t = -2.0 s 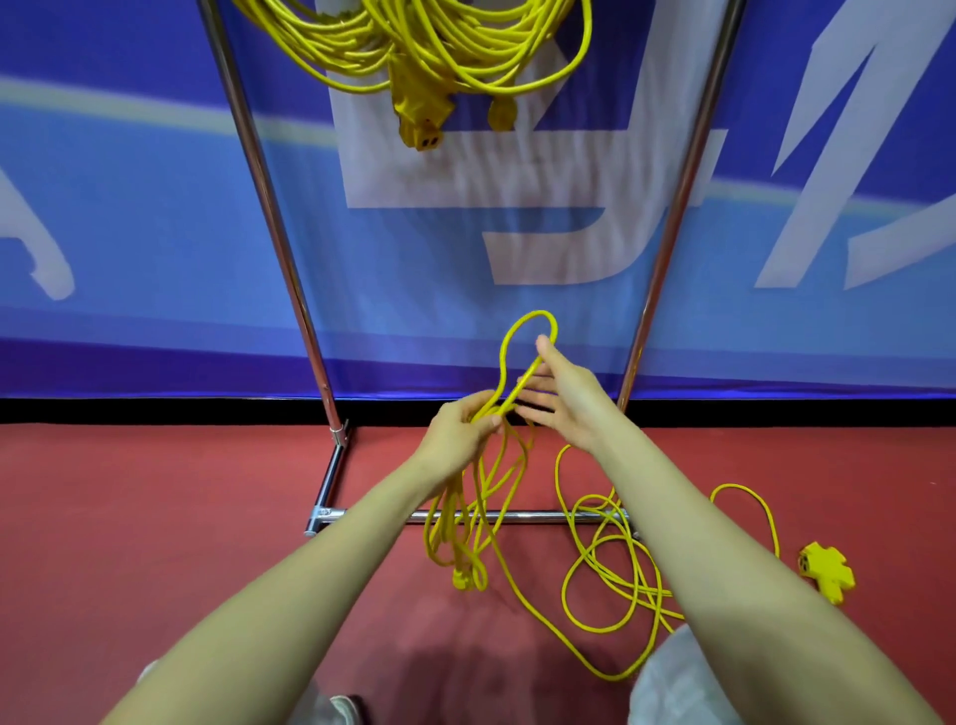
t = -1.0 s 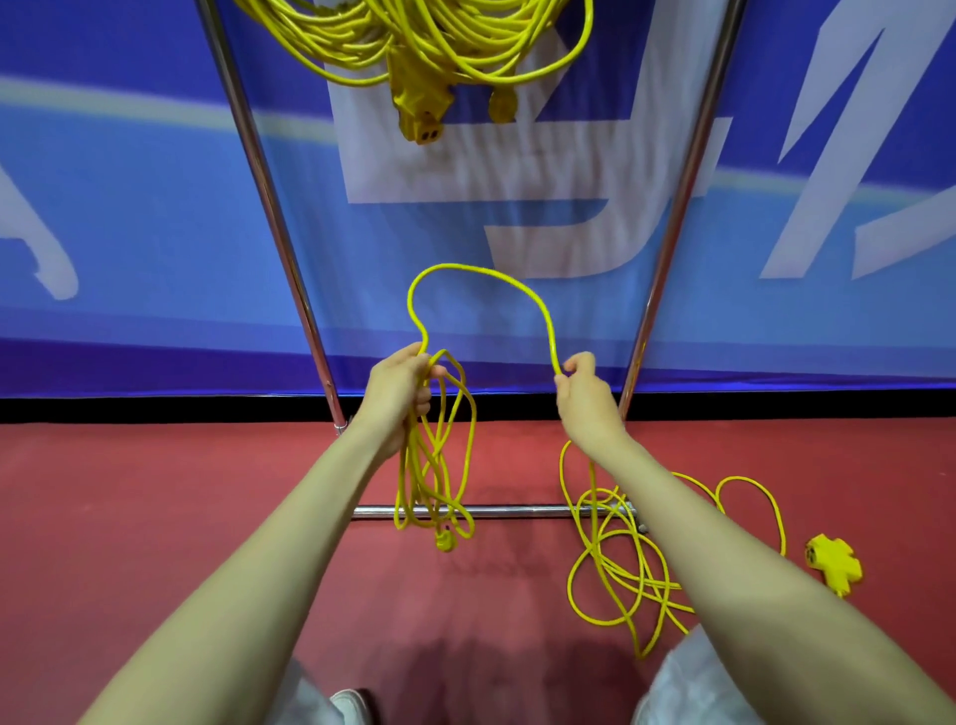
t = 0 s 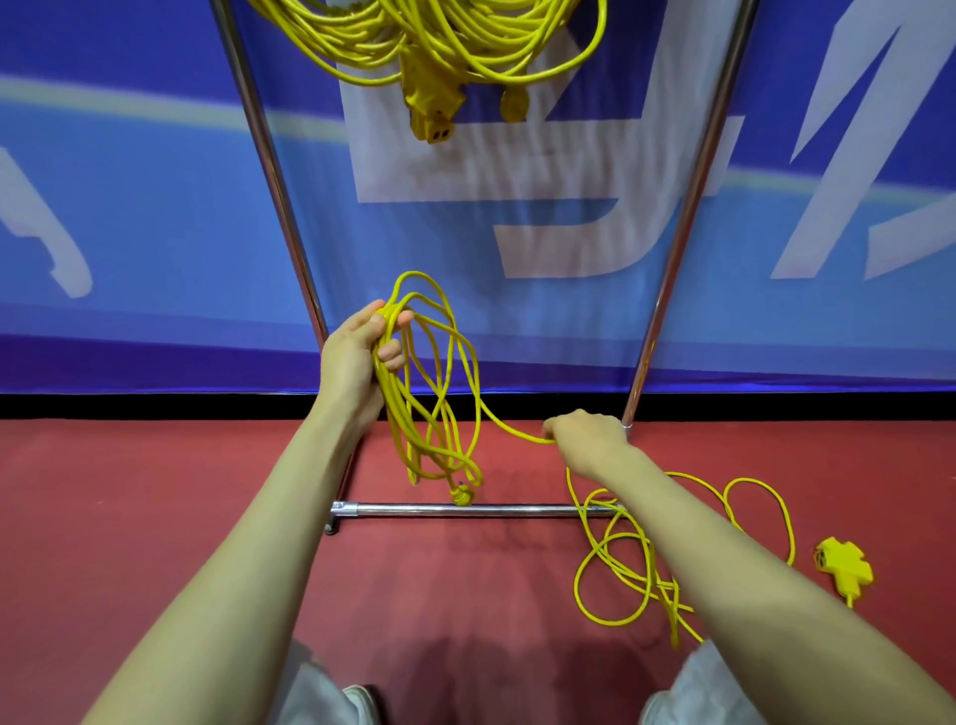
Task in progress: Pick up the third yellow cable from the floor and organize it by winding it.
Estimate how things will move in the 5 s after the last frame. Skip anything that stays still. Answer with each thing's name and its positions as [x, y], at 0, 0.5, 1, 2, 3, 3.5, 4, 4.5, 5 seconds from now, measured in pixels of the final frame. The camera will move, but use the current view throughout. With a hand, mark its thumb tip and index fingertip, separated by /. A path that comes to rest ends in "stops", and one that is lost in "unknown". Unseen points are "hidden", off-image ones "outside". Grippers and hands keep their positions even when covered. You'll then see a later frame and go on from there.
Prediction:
yellow extension cable: [418, 411] [418, 425] [428, 402] [469, 442] [476, 466] [478, 448] [447, 428] [463, 438] [475, 470]
left hand: [383, 323]/[391, 305] [395, 333]/[407, 310] [379, 319]/[387, 293] [443, 347]/[445, 331] [498, 365]/[513, 369] [482, 363]/[486, 345] [414, 336]/[421, 318] [455, 350]/[456, 334] [509, 381]/[505, 364]
right hand: [575, 433]/[552, 427] [584, 430]/[564, 409] [571, 448]/[558, 442] [481, 431]/[509, 405] [514, 362]/[531, 359] [509, 379]/[511, 395] [514, 398]/[519, 413] [496, 380]/[492, 395] [505, 378]/[519, 362]

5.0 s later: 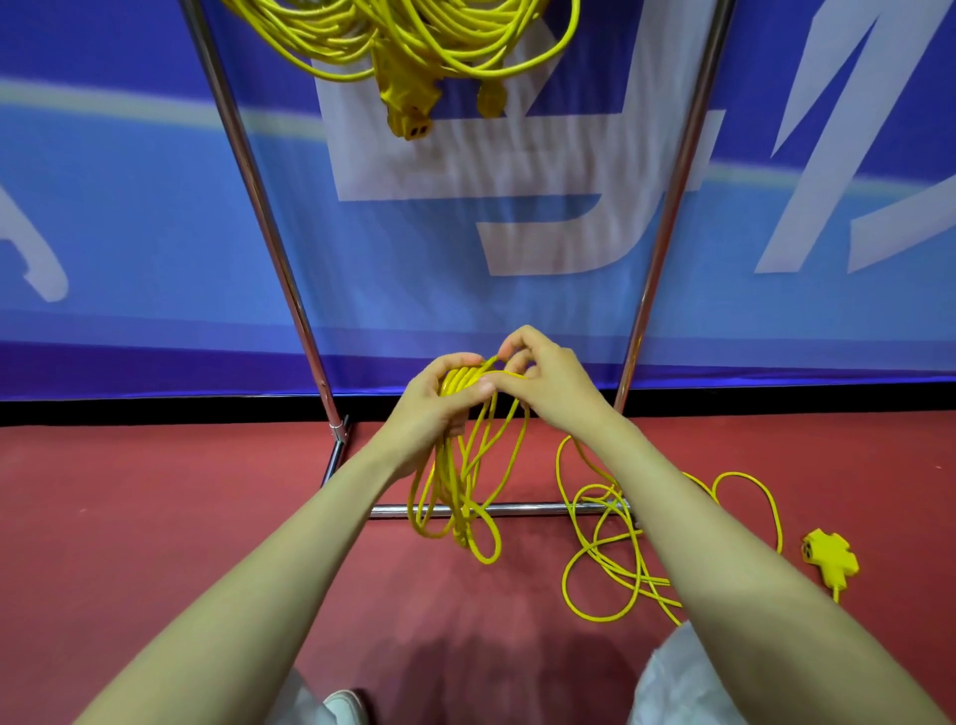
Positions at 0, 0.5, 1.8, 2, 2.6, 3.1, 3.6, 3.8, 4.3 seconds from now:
yellow extension cable: [456, 471] [441, 478] [438, 520] [436, 511] [411, 478] [400, 464] [422, 475] [458, 488] [450, 471]
left hand: [488, 380]/[485, 364] [476, 381]/[479, 350] [473, 426]/[483, 398] [475, 401]/[497, 376] [447, 385]/[459, 363] [387, 334]/[403, 320] [453, 400]/[465, 384] [489, 413]/[497, 387] [469, 383]/[475, 370]
right hand: [485, 377]/[499, 361] [492, 383]/[492, 343] [507, 415]/[505, 411] [500, 411]/[493, 389] [527, 370]/[534, 375] [546, 444]/[553, 450] [518, 335]/[505, 329] [521, 334]/[507, 329] [498, 388]/[488, 387]

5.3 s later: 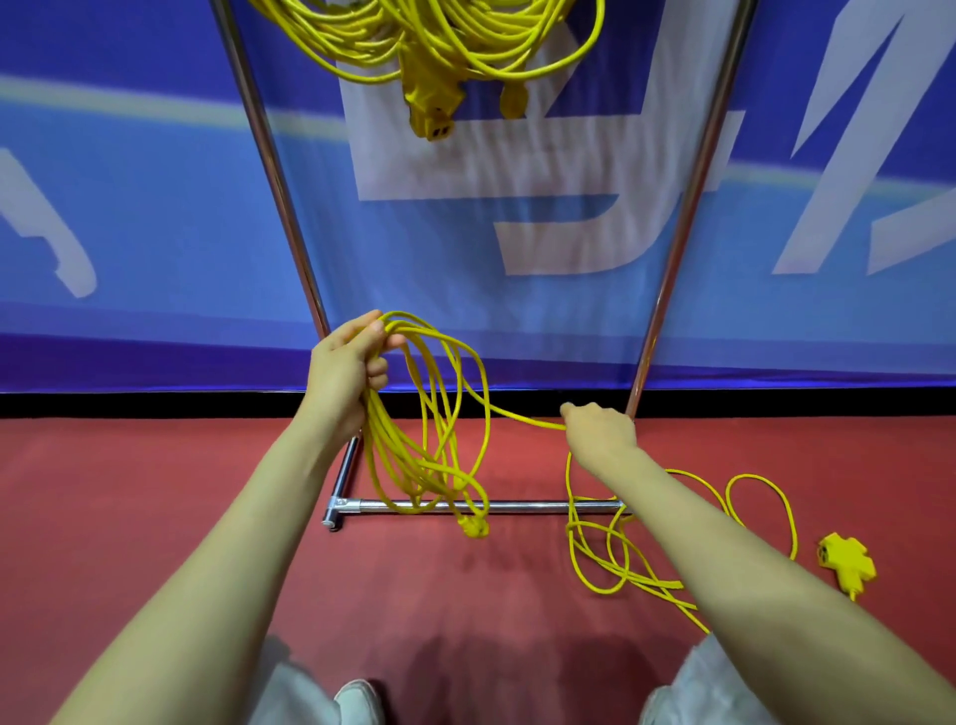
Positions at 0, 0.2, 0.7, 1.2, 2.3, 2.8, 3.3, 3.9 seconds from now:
yellow extension cable: [411, 441] [415, 427] [418, 411] [438, 421] [464, 453] [466, 474] [456, 466] [429, 494]
left hand: [382, 324]/[386, 315] [372, 314]/[377, 304] [341, 316]/[339, 310] [378, 334]/[386, 326] [460, 348]/[458, 335] [498, 374]/[505, 363] [480, 356]/[483, 334] [465, 360]/[485, 362]
right hand: [589, 421]/[573, 410] [578, 438]/[561, 436] [531, 478]/[493, 473] [476, 438]/[472, 424] [514, 402]/[507, 384] [504, 393]/[539, 378] [546, 417]/[551, 425] [563, 370]/[556, 371]

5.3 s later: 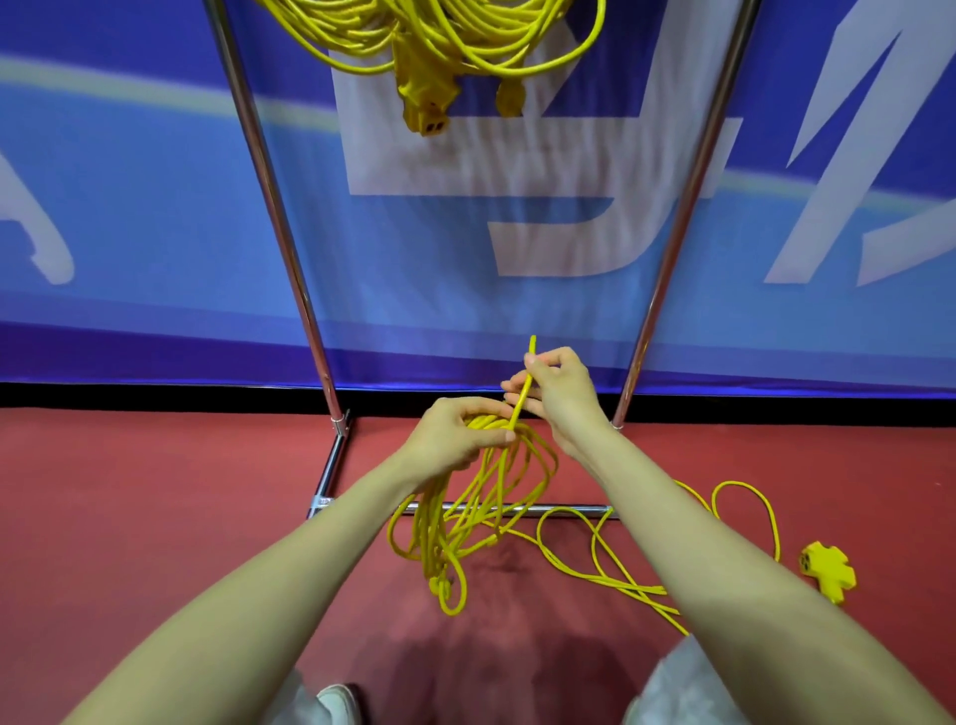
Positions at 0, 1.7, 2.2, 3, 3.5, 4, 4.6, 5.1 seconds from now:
yellow extension cable: [444, 516] [402, 412] [420, 404] [416, 410] [434, 420] [435, 440] [446, 462] [447, 489]
left hand: [514, 435]/[514, 415] [328, 306]/[340, 318] [325, 306]/[341, 318] [350, 307]/[367, 318] [382, 309]/[397, 319] [412, 322]/[426, 331] [463, 345]/[480, 364] [481, 354]/[492, 366]
right hand: [531, 354]/[531, 364] [501, 496]/[497, 496] unknown

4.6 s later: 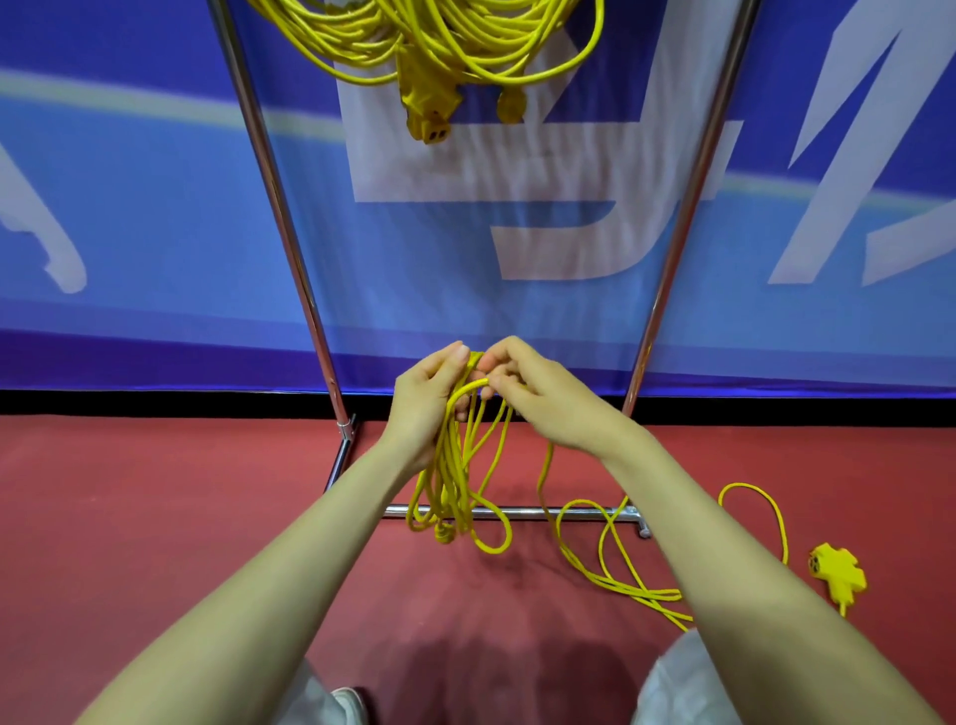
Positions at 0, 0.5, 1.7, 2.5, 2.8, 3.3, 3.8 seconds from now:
yellow extension cable: [451, 463] [453, 490] [425, 444] [488, 493] [462, 478] [408, 456] [418, 446]
left hand: [467, 348]/[484, 367] [485, 357]/[496, 369] [385, 310]/[400, 314] [509, 388]/[504, 371] [477, 365]/[469, 349] [409, 331]/[410, 331] [378, 312]/[392, 309]
right hand: [493, 376]/[482, 371] [480, 395]/[510, 385] [571, 424]/[582, 444] [522, 369]/[542, 369] [479, 430]/[479, 448] [595, 397]/[592, 394] [597, 458]/[579, 454]

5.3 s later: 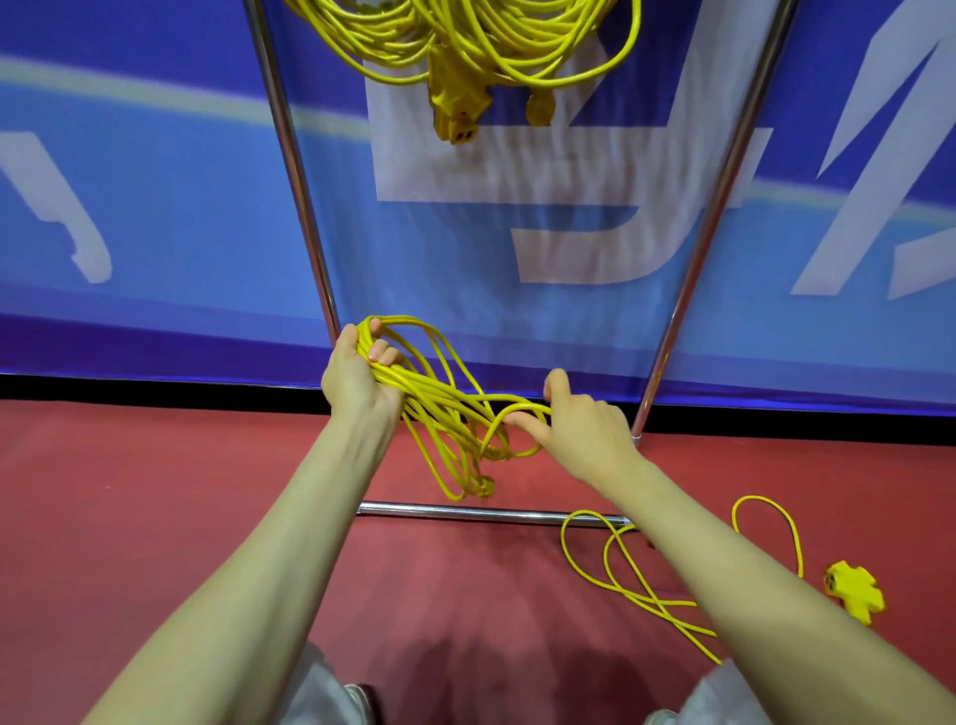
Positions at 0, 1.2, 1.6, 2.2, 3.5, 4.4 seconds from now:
yellow extension cable: [436, 401] [458, 438] [476, 454] [464, 478] [497, 539] [460, 480]
left hand: [363, 326]/[369, 328] [436, 325]/[447, 333] [475, 340]/[482, 336] [520, 392]/[514, 357] [465, 453]/[484, 448] [479, 379]/[487, 385]
right hand: [506, 416]/[552, 386] [500, 423]/[503, 409] [495, 395]/[542, 397] [524, 406]/[551, 402] [538, 422]/[540, 406] [571, 405]/[571, 403]

